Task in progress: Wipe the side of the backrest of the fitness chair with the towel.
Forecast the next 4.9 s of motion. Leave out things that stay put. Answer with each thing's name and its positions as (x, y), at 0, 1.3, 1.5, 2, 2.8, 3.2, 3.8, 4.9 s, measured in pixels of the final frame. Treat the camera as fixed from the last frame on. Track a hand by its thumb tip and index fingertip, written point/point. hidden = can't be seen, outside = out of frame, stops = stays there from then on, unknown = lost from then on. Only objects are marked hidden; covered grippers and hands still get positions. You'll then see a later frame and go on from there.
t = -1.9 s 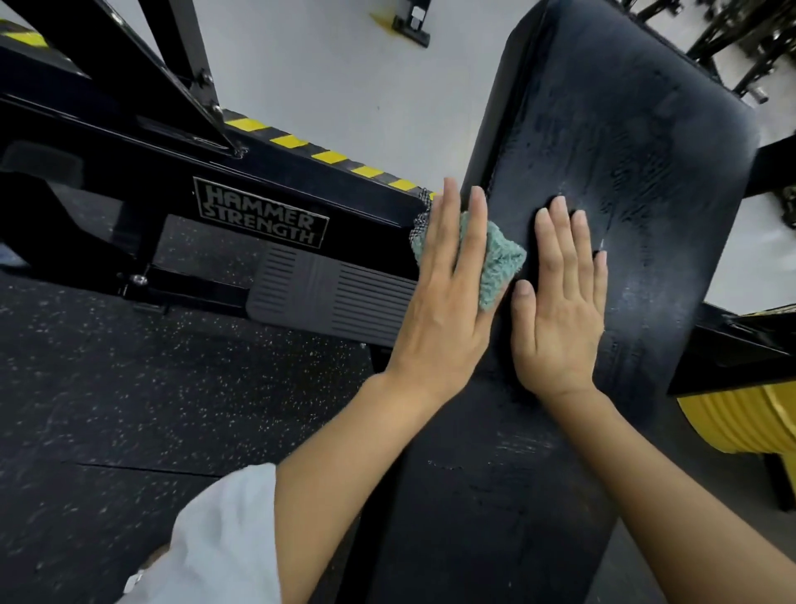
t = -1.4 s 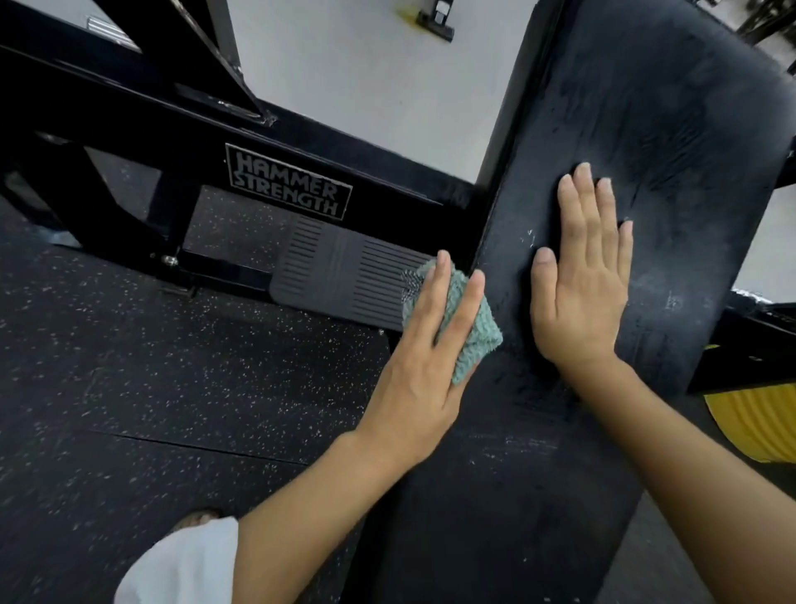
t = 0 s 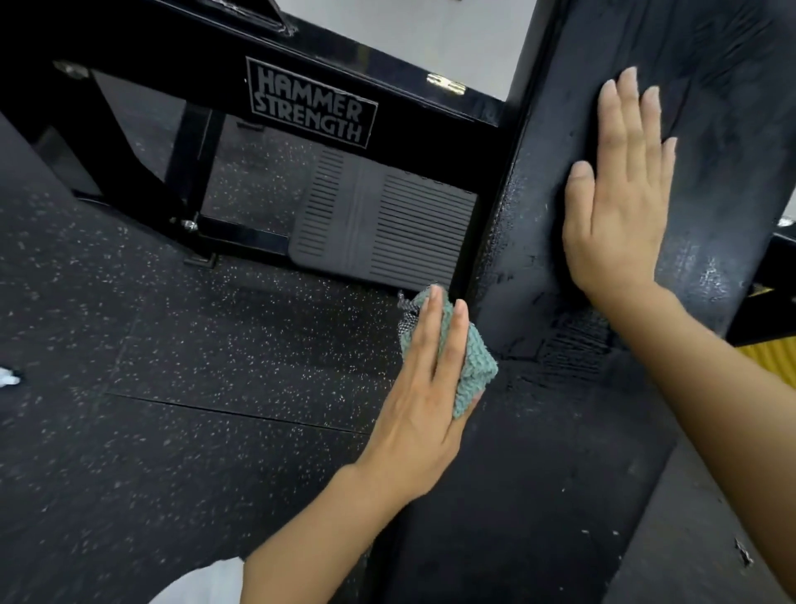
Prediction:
small teal towel: (454, 351) (424, 435) (416, 473) (456, 333) (411, 480) (431, 399) (408, 478) (389, 518)
left hand: (475, 383)/(457, 300) (440, 463)/(431, 386) (435, 498)/(419, 421) (468, 343)/(438, 274) (425, 490)/(400, 427) (444, 414)/(421, 348) (421, 498)/(409, 435) (402, 537)/(395, 482)
right hand: (590, 161)/(620, 85) (511, 377)/(530, 319) (511, 377)/(530, 319) (512, 379)/(531, 320) (515, 378)/(531, 321) (517, 380)/(531, 323) (472, 468)/(488, 417) (441, 551)/(455, 504)

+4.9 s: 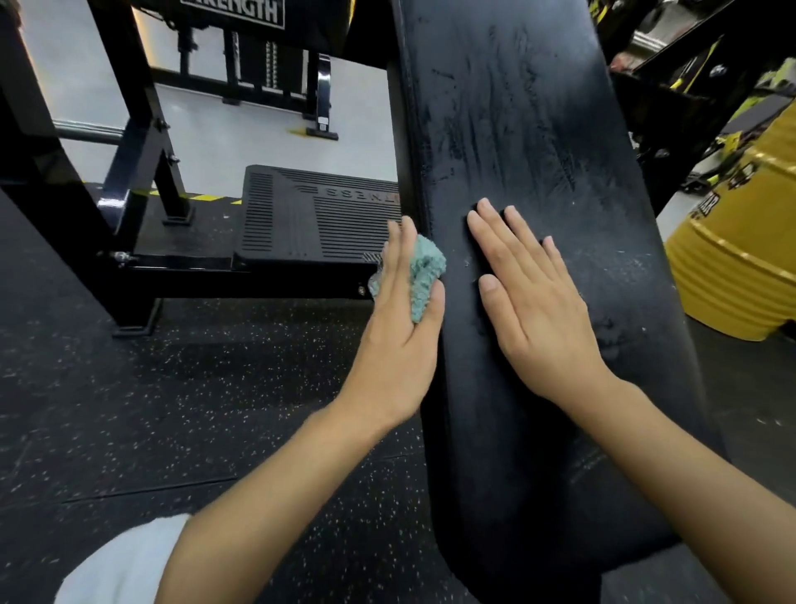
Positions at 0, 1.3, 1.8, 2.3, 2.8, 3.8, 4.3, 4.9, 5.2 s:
small teal towel: (417, 273) (424, 383) (431, 399) (437, 434) (452, 565) (446, 562) outside (429, 398) (448, 518)
left hand: (440, 280)/(406, 215) (461, 393)/(408, 316) (462, 391)/(402, 326) (470, 447)/(415, 366) (494, 587)/(423, 487) (489, 576)/(415, 485) outside/(416, 508) (461, 403)/(411, 332) (486, 534)/(432, 444)
right hand: (489, 271)/(477, 212) (494, 318)/(481, 256) (496, 318)/(483, 255) (495, 316)/(484, 254) (492, 403)/(481, 326) (495, 431)/(480, 356) stops

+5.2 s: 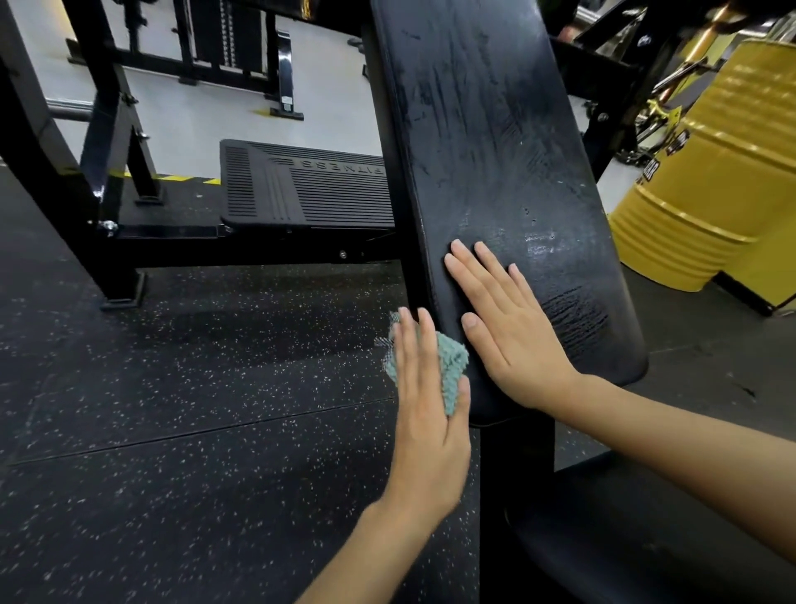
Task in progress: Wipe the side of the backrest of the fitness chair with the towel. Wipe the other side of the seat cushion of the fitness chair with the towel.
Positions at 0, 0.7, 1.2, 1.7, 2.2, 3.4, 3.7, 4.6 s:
small teal towel: (435, 361) (453, 428) (483, 234) hidden hidden hidden hidden hidden
left hand: (463, 369)/(420, 311) (486, 434)/(459, 359) (501, 185)/(503, 167) outside unknown
right hand: (467, 309)/(451, 256) (469, 318)/(455, 252) (535, 172)/(541, 189) unknown

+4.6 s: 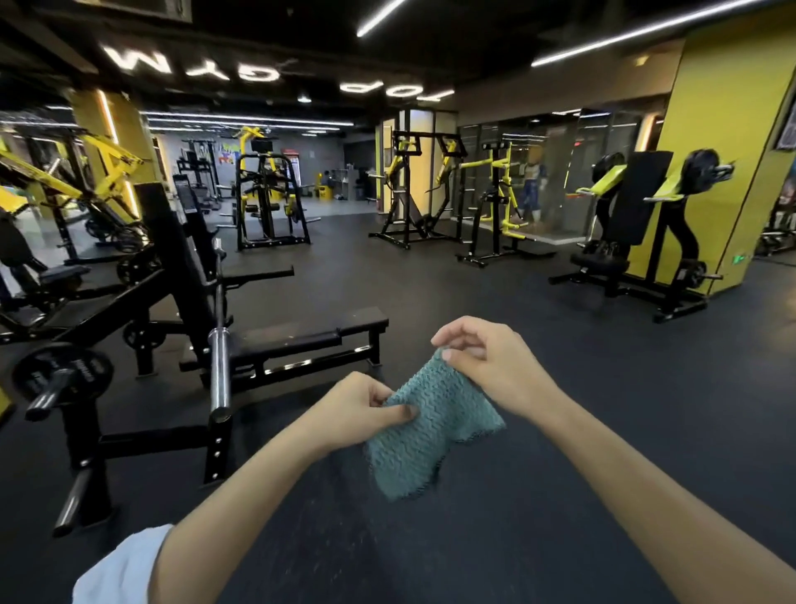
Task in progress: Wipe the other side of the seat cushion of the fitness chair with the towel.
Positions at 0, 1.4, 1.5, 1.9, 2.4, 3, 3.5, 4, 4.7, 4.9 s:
small teal towel: (429, 421) (400, 250) (404, 247) (399, 241) (370, 227) (322, 229) (286, 243) (245, 277) (213, 333) (202, 341)
left hand: (424, 409)/(407, 428) (397, 246)/(399, 246) (400, 243)/(402, 243) (395, 239)/(396, 239) (367, 223)/(366, 225) (318, 227)/(316, 229) (283, 239)/(281, 243) (242, 277)/(240, 278) (211, 336)/(206, 332) (201, 342)/(194, 340)
right hand: (444, 355)/(434, 348) (403, 246)/(405, 244) (406, 242)/(409, 240) (400, 237)/(401, 235) (370, 224)/(371, 222) (320, 226)/(319, 224) (282, 241)/(280, 241) (245, 275)/(241, 273) (209, 332)/(206, 331) (197, 339)/(194, 337)

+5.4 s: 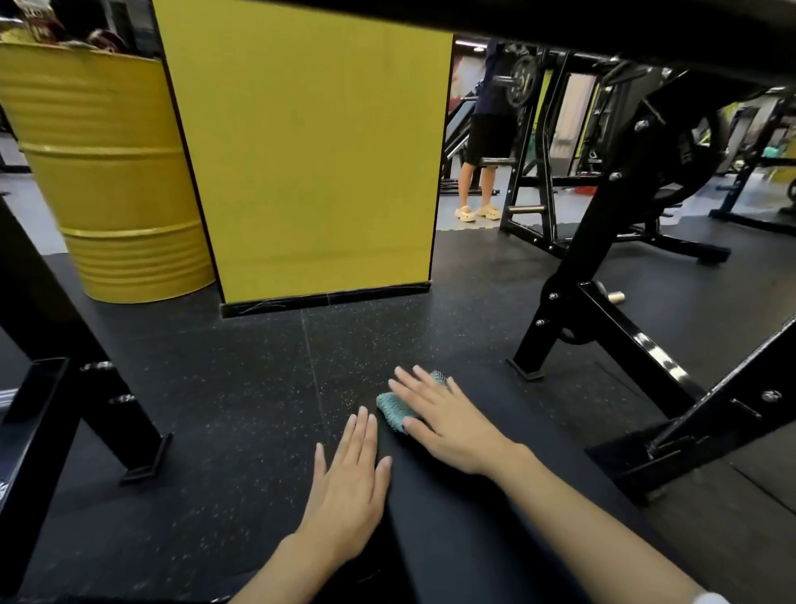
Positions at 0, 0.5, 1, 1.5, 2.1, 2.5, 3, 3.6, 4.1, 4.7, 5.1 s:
small teal towel: (408, 402) (420, 438) (387, 388) (430, 422) (470, 421) (471, 390) (494, 418) (485, 373) (431, 476) (485, 446) (414, 421)
right hand: (404, 416)/(390, 377) (407, 466)/(395, 418) (375, 397)/(362, 376) (419, 439)/(398, 408) (462, 439)/(439, 412) (463, 403)/(446, 380) (489, 436)/(466, 407) (481, 380)/(470, 361) (417, 499)/(393, 459) (467, 461)/(453, 423) (397, 433)/(384, 404)

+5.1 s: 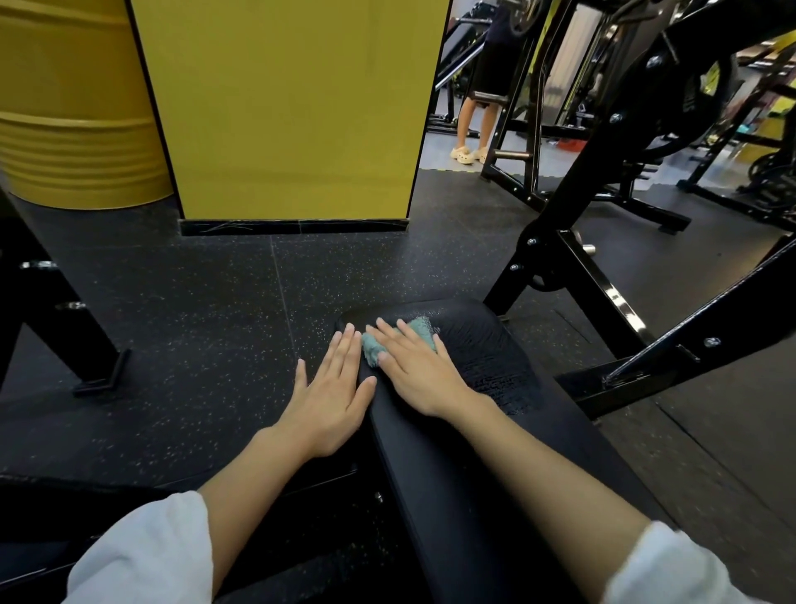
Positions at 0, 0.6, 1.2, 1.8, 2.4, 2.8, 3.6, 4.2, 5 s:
small teal towel: (398, 340) (430, 423) (411, 386) (465, 395) (534, 462) (529, 380) (535, 457) (472, 401) (446, 479)
left hand: (374, 375)/(357, 329) (365, 371)/(359, 331) (366, 366)/(357, 332) (408, 403)/(399, 353) (413, 407)/(397, 354) (415, 409)/(397, 355) (414, 410)/(397, 356) (410, 415)/(397, 362) (399, 425)/(400, 376)
right hand: (381, 350)/(367, 322) (419, 448)/(393, 406) (393, 404)/(377, 366) (452, 412)/(436, 373) (525, 483)/(496, 438) (521, 390)/(506, 357) (527, 484)/(496, 433) (457, 415)/(439, 381) (427, 505)/(399, 453)

